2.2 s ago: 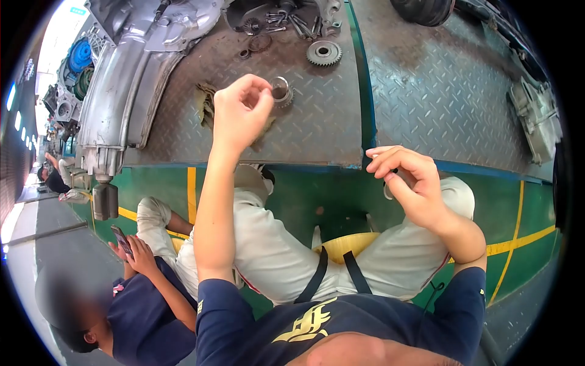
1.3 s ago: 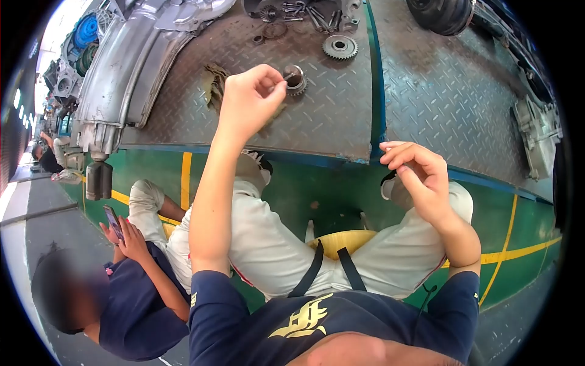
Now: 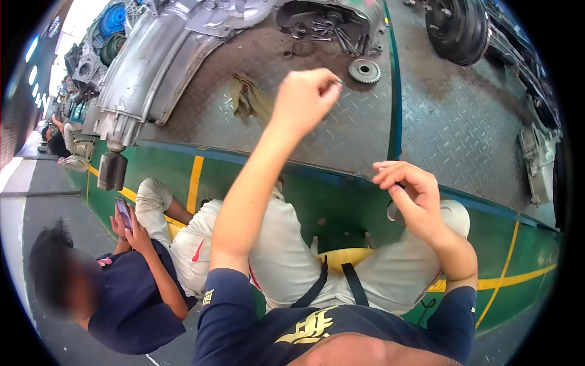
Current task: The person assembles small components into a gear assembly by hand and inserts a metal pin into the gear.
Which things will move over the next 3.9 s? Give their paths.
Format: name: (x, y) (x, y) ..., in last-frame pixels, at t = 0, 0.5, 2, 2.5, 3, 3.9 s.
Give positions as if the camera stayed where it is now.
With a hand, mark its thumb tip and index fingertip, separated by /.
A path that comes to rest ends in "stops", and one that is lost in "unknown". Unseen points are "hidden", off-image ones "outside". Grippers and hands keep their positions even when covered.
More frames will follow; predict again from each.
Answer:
metal engine valve (pin with disc head): (336, 82) (309, 104) (307, 98) stops
left hand: (338, 86)/(333, 80) (303, 96)/(299, 97) (289, 108)/(285, 107) (289, 106)/(284, 111) (289, 104)/(283, 108) (288, 99)/(282, 109)

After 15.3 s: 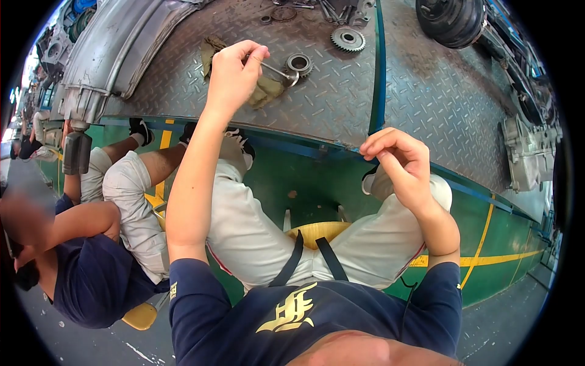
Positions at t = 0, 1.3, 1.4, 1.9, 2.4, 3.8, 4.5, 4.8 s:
metal engine valve (pin with disc head): (278, 71) (285, 55) (284, 58) stops
left hand: (264, 49)/(265, 56) (268, 50)/(270, 48) (266, 57)/(269, 53) (270, 70)/(269, 68) (272, 73)/(264, 68) (275, 54)/(262, 72) (270, 67)/(264, 67) (272, 60)/(264, 71)

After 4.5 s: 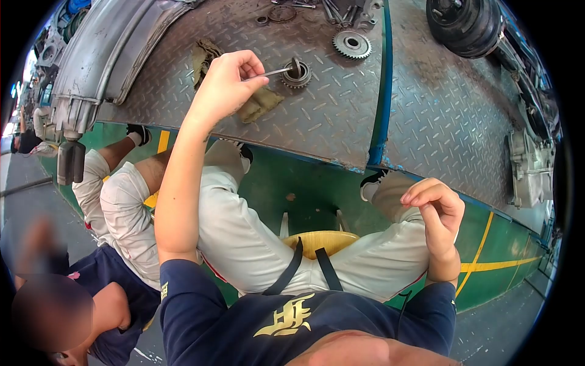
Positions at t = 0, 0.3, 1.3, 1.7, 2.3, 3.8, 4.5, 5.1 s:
left hand: (264, 77)/(257, 77) (266, 69)/(258, 82) (268, 65)/(258, 80) (265, 82)/(261, 69) (267, 69)/(259, 77) (269, 68)/(263, 80) (275, 88)/(267, 87) (271, 71)/(266, 79)

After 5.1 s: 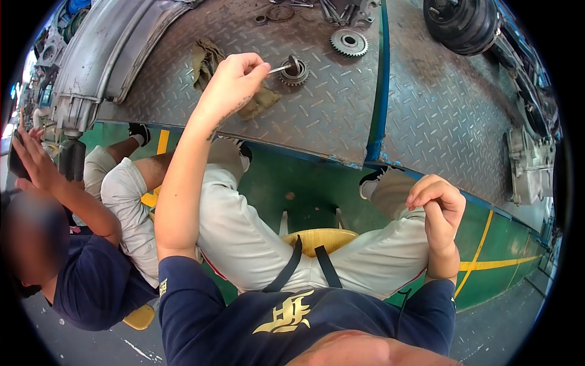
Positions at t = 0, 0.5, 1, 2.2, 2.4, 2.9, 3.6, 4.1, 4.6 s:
left hand: (269, 69)/(264, 77) (270, 77)/(267, 84) (272, 81)/(266, 83) (272, 75)/(268, 80) (271, 73)/(267, 88) (275, 77)/(266, 90) (269, 74)/(268, 81) (272, 69)/(268, 88) (269, 74)/(269, 72)

